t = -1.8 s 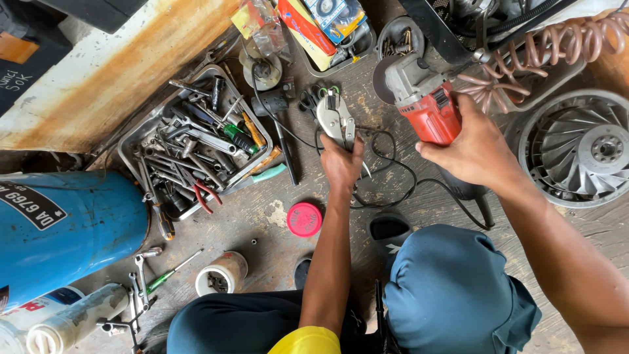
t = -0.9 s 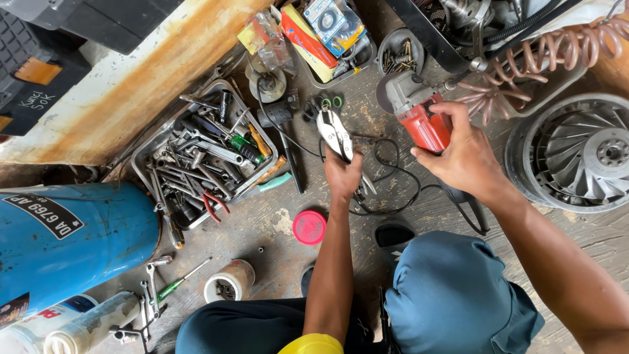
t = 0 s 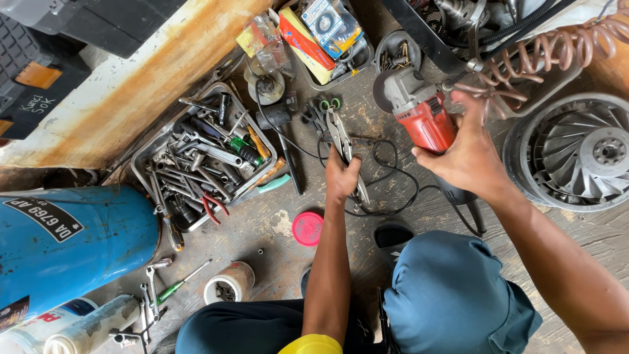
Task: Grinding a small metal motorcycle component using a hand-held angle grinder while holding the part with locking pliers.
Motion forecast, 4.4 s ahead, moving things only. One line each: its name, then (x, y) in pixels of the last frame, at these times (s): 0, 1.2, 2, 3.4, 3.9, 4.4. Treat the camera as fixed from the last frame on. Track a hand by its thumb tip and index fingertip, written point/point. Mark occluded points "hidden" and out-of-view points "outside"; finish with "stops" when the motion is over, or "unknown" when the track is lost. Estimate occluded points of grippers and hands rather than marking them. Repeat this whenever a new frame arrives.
red and gray angle grinder: (429, 128) (406, 143) (400, 147) (402, 147) (398, 146) (400, 141)
silver locking pliers clamping a small part: (345, 152) (274, 146) (284, 151) stops
left hand: (363, 153)/(351, 148) (280, 159)/(273, 137) (291, 161)/(285, 144) stops
right hand: (423, 153)/(456, 97) (392, 176)/(417, 123) (386, 175)/(408, 120) (390, 174)/(411, 121) (387, 176)/(407, 122) (388, 172)/(410, 117)

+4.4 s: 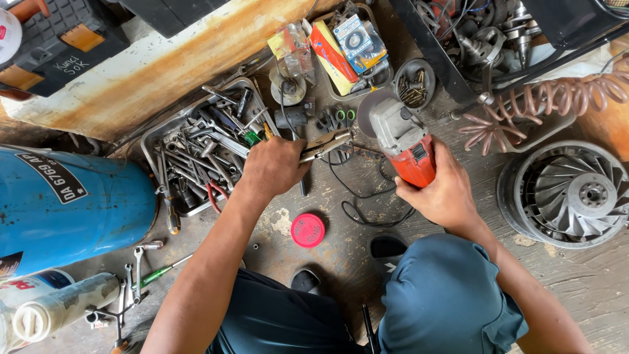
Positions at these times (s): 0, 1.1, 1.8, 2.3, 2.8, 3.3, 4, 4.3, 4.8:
silver locking pliers clamping a small part: (298, 156) (296, 140) stops
left hand: (305, 167)/(300, 152) (283, 139)/(290, 132) (282, 142)/(293, 133) (280, 140)/(290, 132) (279, 141)/(293, 131) (299, 154)/(293, 132) (301, 154)/(292, 126) stops

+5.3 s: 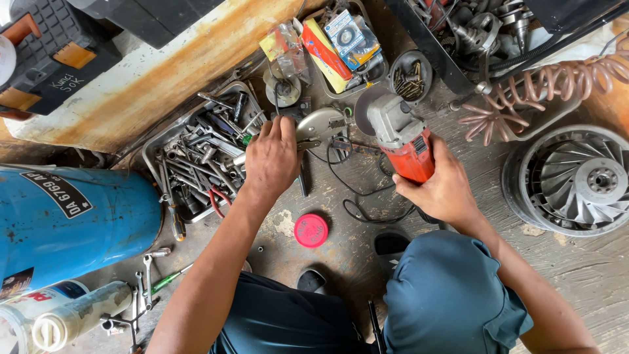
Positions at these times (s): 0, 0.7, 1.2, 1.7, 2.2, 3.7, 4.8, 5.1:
left hand: (301, 151)/(287, 129) (299, 150)/(286, 130) (302, 141)/(287, 131) (286, 126)/(291, 126) stops

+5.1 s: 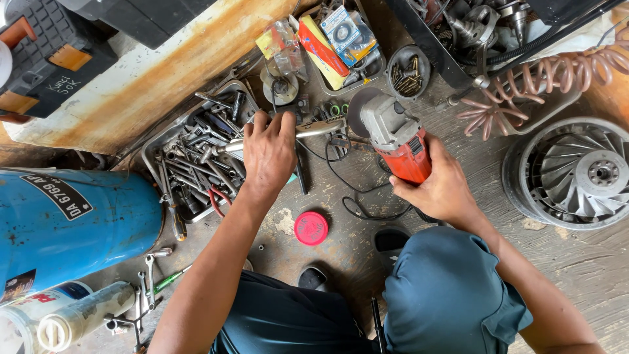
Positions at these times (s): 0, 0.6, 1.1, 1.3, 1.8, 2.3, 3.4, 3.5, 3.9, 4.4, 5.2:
left hand: (286, 127)/(292, 126) (284, 126)/(292, 124) (284, 121)/(291, 124) (282, 115)/(291, 101) (285, 117)/(290, 106) (283, 117)/(291, 106) (287, 116)/(295, 107) (286, 115)/(294, 108) (284, 120)/(290, 109) (283, 119)/(292, 111) (282, 132)/(288, 120)

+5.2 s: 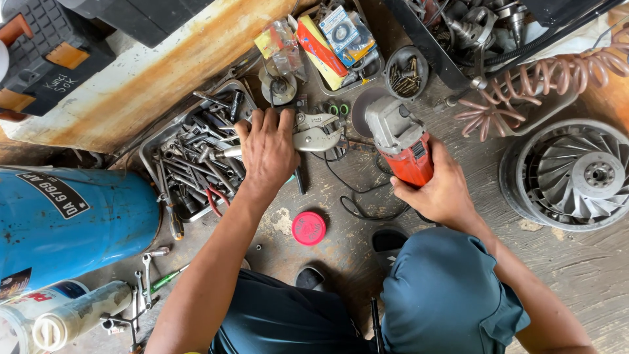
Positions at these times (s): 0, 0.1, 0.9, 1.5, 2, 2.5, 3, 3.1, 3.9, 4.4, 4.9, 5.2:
left hand: (282, 131)/(288, 118) (283, 138)/(289, 120) (279, 118)/(287, 115) (282, 114)/(287, 110) (280, 115)/(287, 110) (280, 119)/(291, 113) (282, 122)/(290, 120) (284, 120)/(289, 123) (289, 118)/(292, 129) stops

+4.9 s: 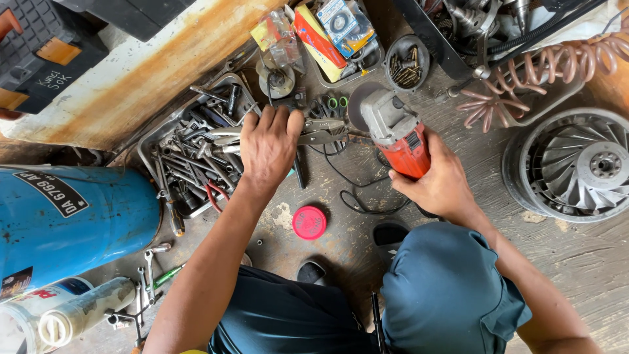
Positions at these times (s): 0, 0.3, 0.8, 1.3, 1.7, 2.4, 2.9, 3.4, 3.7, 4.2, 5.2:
red and gray angle grinder: (407, 150) (411, 149) (413, 150) (409, 152) (408, 152) (407, 153) (407, 149) (416, 145) (425, 141) (421, 141) (420, 144)
silver locking pliers clamping a small part: (283, 135) (283, 135) (284, 132) (285, 133) (284, 133) (284, 132) (285, 133) (282, 134) (284, 133) (295, 146) (307, 144)
left hand: (288, 111)/(294, 123) (289, 114)/(293, 123) (291, 122)/(293, 120) (293, 123)/(298, 118) (293, 122)/(299, 117) (294, 121)/(299, 118) (295, 121)/(300, 119) (294, 118)/(296, 122) (301, 141)/(290, 125) (318, 156)/(298, 128) (334, 153)/(305, 146)
right hand: (395, 181)/(416, 131) (395, 177)/(421, 127) (396, 178)/(424, 130) (394, 181)/(419, 132) (393, 181)/(416, 133) (394, 182)/(416, 133) (392, 179)/(416, 129) (397, 173)/(425, 126) (409, 166)/(457, 109) (402, 166)/(434, 117) (396, 158)/(418, 133)

